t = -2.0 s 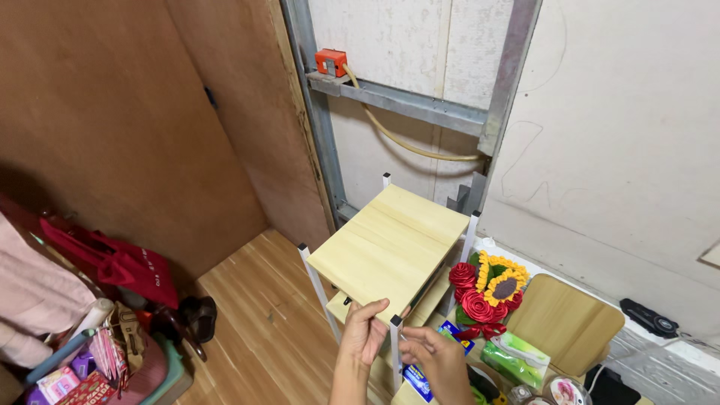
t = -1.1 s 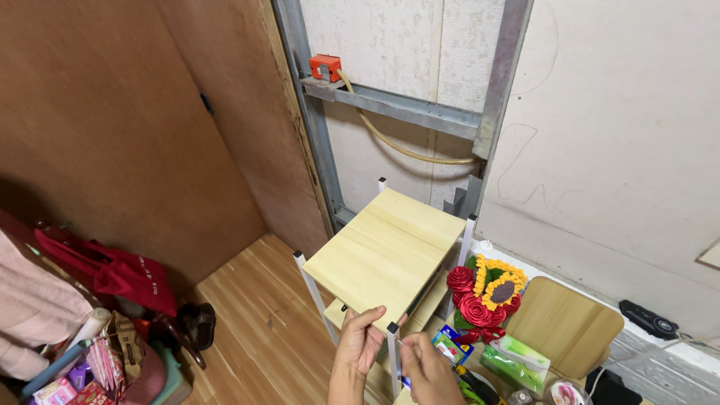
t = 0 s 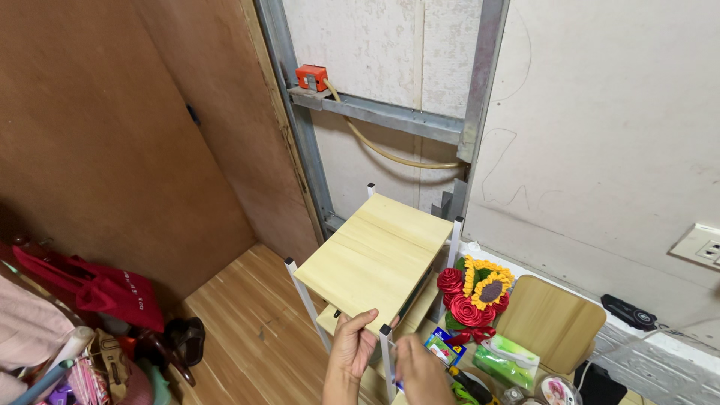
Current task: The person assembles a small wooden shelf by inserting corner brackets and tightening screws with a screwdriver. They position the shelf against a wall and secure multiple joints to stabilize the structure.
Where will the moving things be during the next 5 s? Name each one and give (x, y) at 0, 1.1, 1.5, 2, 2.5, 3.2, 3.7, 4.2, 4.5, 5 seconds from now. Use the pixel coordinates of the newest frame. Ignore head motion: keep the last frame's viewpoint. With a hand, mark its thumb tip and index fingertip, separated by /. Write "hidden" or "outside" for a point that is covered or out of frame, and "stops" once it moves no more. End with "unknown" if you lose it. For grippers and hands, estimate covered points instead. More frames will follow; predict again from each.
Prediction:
left hand: (376, 308)/(365, 298) (377, 310)/(371, 295) (375, 312)/(368, 293) (375, 312)/(373, 294) (377, 312)/(377, 295) (374, 312)/(369, 291) (376, 311)/(371, 302) (372, 308)/(375, 301) (330, 298)/(328, 281) (313, 292)/(311, 281)
right hand: (406, 338)/(398, 358) (402, 346)/(407, 341) (403, 340)/(395, 353) (400, 340)/(395, 352) (397, 342)/(403, 348) (393, 330)/(389, 348) (398, 340)/(395, 344) (368, 379)/(370, 385) (359, 352)/(358, 345) (361, 336)/(359, 332)

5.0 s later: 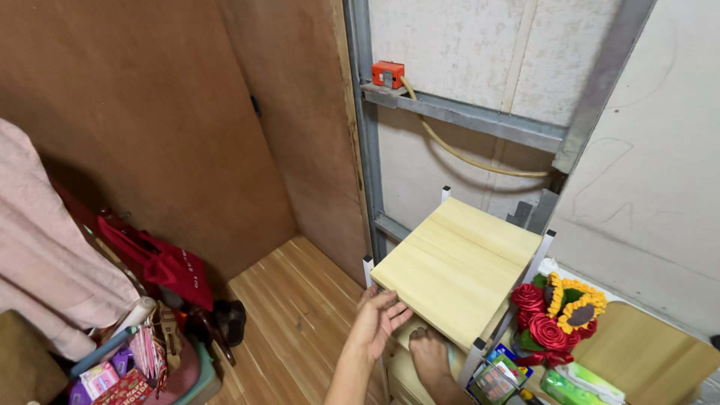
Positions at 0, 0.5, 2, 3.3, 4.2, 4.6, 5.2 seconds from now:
light wooden shelf board: (457, 269) (448, 258) (431, 218) (431, 218) (436, 199) stops
small metal screw: hidden hidden hidden (386, 212) (431, 180) (440, 193) (443, 199)
left hand: (392, 293)/(384, 281) (379, 277)/(397, 279) (487, 203)/(489, 208) (489, 229)/(485, 242) (475, 211)/(479, 220) (446, 198)/(446, 203) (442, 187)/(443, 189)
right hand: (420, 344)/(418, 340) (409, 342)/(407, 325) (432, 384)/(448, 380) (374, 210)/(380, 215) (429, 181)/(431, 180) (434, 187)/(434, 188) (449, 205)/(454, 202)

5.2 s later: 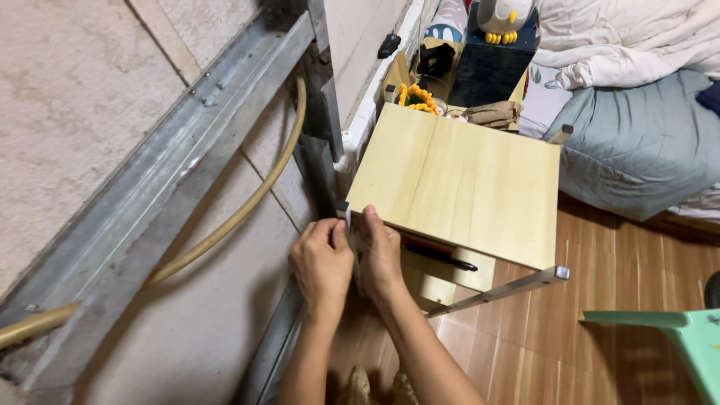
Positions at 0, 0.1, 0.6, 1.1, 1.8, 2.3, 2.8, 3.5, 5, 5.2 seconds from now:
light wooden shelf board: (459, 182) (460, 180) (467, 177) (465, 176) (464, 180) (465, 181) (463, 182) (466, 183) (513, 186) (483, 178)
left hand: (341, 222)/(338, 222) (342, 219)/(340, 220) (339, 221)/(334, 221) (345, 217)/(339, 223) (344, 220)/(338, 217) (343, 221)/(341, 221) (351, 218)/(344, 217) (354, 221)/(337, 217) (518, 250)/(482, 240) (499, 248)/(470, 249)
right hand: (371, 206)/(347, 210) (370, 209)/(347, 212) (371, 210)/(352, 217) (369, 211)/(349, 223) (370, 203)/(350, 219) (372, 206)/(347, 218) (374, 210)/(348, 214) (376, 207)/(352, 213) (646, 218)/(635, 218) (592, 215)/(582, 210)

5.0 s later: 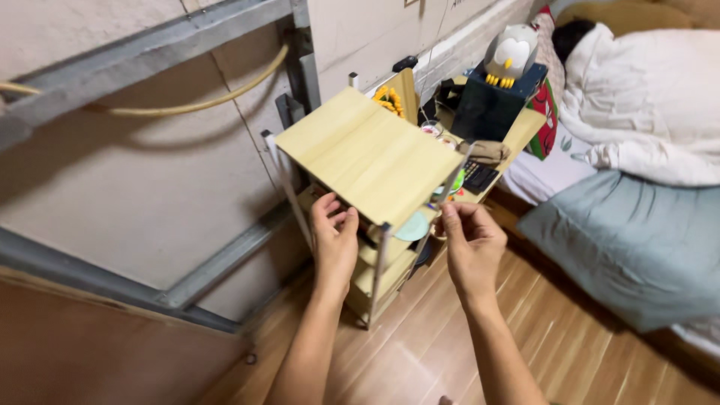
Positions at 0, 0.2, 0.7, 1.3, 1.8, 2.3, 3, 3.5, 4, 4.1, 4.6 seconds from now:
light wooden shelf board: (369, 155) (360, 149) (378, 141) (396, 124) (422, 115) (423, 114) (383, 130) stops
small metal screw: hidden hidden hidden hidden hidden (467, 80) (369, 66) (357, 68) (351, 75) (350, 79) (357, 69)
left hand: (354, 207)/(334, 192) (352, 208)/(341, 208) (368, 202)/(368, 203) (401, 169)/(359, 147) (448, 164)/(424, 140) (446, 134)/(422, 123) (389, 105)/(356, 91) (372, 110)/(352, 99) stops
right hand: (447, 206)/(443, 206) (443, 212)/(440, 207) (400, 207)/(404, 205) (399, 203)/(406, 201) (510, 157)/(503, 150) (478, 76)/(470, 75) (375, 62)/(371, 61) (363, 64)/(359, 65) (352, 70)/(348, 71) (349, 74)/(347, 77) (357, 62)/(355, 63)

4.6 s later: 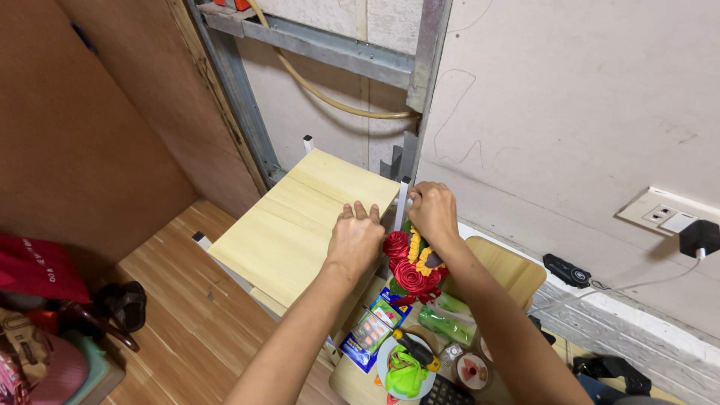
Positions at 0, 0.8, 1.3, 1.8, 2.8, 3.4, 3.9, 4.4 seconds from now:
left hand: (367, 232)/(371, 205) (380, 211)/(379, 184) (385, 203)/(384, 179) stops
right hand: (415, 193)/(415, 192) (413, 195)/(414, 195) (410, 193)/(411, 191) (413, 189)/(412, 187) (411, 192)/(411, 189) (412, 194)/(417, 192) (410, 192)/(412, 193) (402, 177)/(406, 173)

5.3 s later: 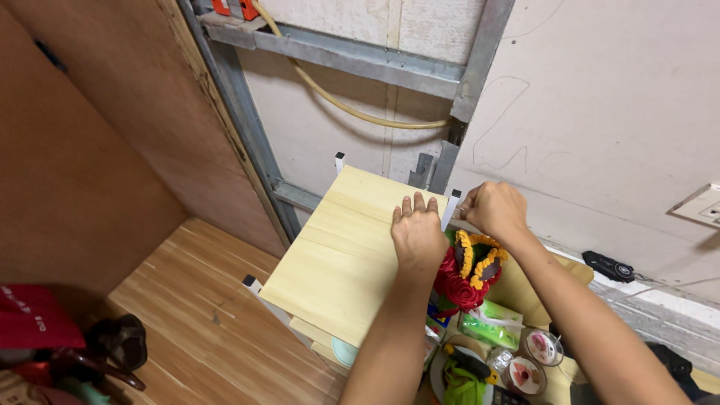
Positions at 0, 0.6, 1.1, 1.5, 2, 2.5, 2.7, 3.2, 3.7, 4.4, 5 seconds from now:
left hand: (431, 229)/(430, 200) (428, 224)/(427, 199) (430, 216)/(426, 198) (431, 213)/(426, 196) (433, 214)/(428, 196) (430, 222)/(428, 198) (430, 225)/(427, 199) (431, 227)/(429, 198) (431, 228)/(429, 199) (432, 217)/(430, 198) (434, 233)/(433, 202)
right hand: (465, 213)/(468, 211) (450, 192)/(449, 186) (451, 189)/(450, 185) (451, 191)/(450, 185) (452, 191)/(450, 185) (477, 217)/(481, 205) (470, 213)/(477, 208) (468, 216)/(468, 209) (461, 208)/(459, 205) stops

